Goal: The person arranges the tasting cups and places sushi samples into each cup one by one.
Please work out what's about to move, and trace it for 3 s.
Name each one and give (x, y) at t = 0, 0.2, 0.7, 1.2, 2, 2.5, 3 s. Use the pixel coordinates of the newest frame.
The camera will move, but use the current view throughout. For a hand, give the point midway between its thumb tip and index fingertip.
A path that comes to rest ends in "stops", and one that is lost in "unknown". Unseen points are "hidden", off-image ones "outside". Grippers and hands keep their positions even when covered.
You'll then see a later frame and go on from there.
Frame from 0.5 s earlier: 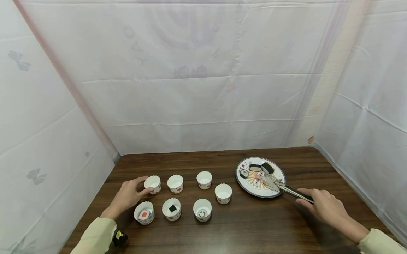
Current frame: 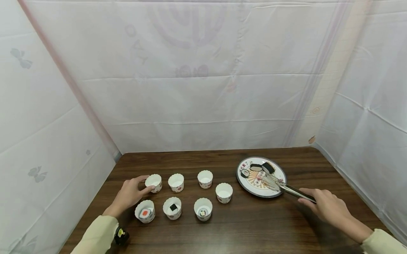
metal tongs: (286, 188) (286, 188) (287, 187) (286, 180) (272, 171) (253, 166) (228, 163)
pink shrimp nigiri sushi: (261, 176) (262, 176) (262, 177) (261, 173) (245, 165) (226, 163) (202, 164)
right hand: (294, 196) (295, 196) (295, 194) (293, 188) (279, 176) (259, 170) (234, 167)

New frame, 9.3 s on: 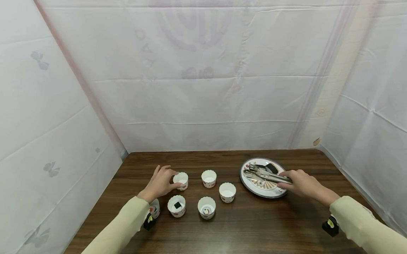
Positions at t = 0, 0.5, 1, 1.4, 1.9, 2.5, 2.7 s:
metal tongs: (269, 176) (270, 177) (270, 177) (270, 177) (270, 177) (268, 171) (265, 168)
right hand: (273, 182) (275, 183) (274, 183) (274, 183) (275, 182) (273, 175) (269, 172)

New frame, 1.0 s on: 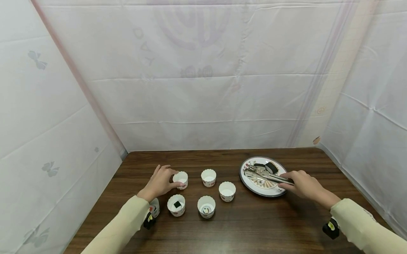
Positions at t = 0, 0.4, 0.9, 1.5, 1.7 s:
metal tongs: (270, 176) (270, 176) (270, 176) (268, 170) (265, 167)
right hand: (274, 182) (274, 182) (275, 181) (273, 174) (269, 171)

